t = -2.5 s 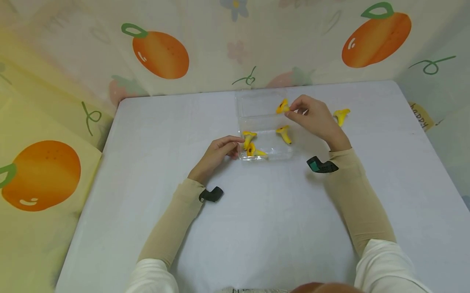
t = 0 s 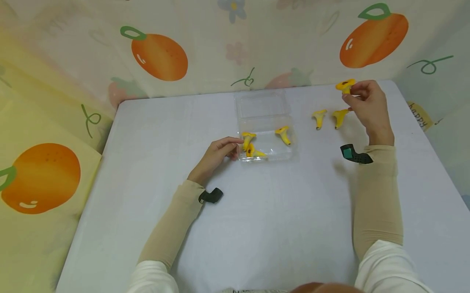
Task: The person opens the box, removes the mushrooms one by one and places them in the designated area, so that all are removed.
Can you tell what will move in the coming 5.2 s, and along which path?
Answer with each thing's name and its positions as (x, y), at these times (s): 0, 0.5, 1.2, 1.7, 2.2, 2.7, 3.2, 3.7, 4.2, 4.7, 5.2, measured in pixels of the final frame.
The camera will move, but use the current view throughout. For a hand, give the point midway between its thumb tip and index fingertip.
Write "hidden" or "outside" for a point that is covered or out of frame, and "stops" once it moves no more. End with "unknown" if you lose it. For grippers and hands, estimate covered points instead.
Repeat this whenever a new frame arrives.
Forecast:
yellow chanterelle mushroom: (346, 86) (354, 87) (361, 90) (363, 95) (362, 97) (363, 103) (358, 109) (356, 114) (355, 115) (352, 116) (353, 119)
right hand: (342, 91) (349, 92) (356, 94) (357, 99) (356, 101) (355, 108) (354, 114) (352, 120) (351, 122) (350, 122) (356, 117)

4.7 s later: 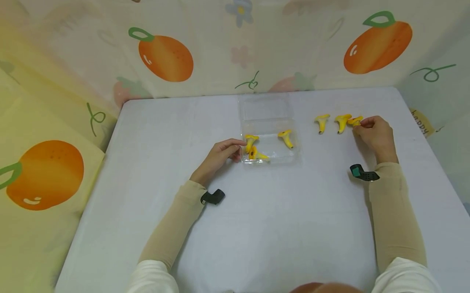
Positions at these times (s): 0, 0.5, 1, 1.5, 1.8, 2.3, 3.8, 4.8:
left hand: (238, 146) (239, 146) (238, 146) (238, 146) (238, 146) (239, 146) (235, 139) (231, 138)
right hand: (353, 127) (358, 122) (360, 114) (355, 109) (351, 107) (338, 106) (309, 102) (276, 114)

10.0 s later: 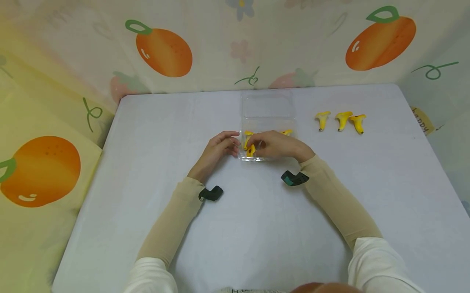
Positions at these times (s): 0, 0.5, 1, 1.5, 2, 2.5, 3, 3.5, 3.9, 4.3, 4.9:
yellow chanterelle mushroom: (252, 151) (254, 148) (256, 142) (258, 137) (259, 138) (261, 134) (264, 130) (273, 122) (276, 121) (280, 118) (288, 115)
right hand: (247, 152) (251, 148) (252, 142) (254, 137) (254, 138) (257, 134) (260, 130) (269, 123) (272, 122) (276, 120) (284, 115)

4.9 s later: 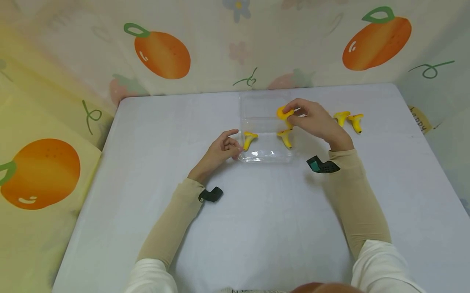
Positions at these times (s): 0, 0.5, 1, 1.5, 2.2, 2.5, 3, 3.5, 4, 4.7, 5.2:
yellow chanterelle mushroom: (286, 115) (290, 109) (292, 108) (299, 109) (307, 110) (313, 112) (319, 116) (322, 120) (325, 127) (323, 132) (325, 137)
right hand: (282, 116) (284, 114) (285, 111) (293, 108) (300, 112) (306, 113) (311, 116) (314, 120) (316, 126) (315, 131) (317, 135)

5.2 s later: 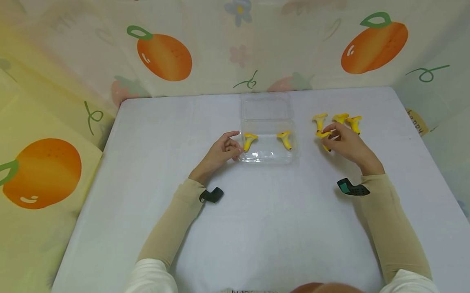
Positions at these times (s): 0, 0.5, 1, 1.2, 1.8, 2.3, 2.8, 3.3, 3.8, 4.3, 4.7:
right hand: (317, 137) (316, 138) (316, 139) (316, 139) (316, 140) (316, 140) (319, 138) (323, 132) (323, 124) (313, 117) (306, 113)

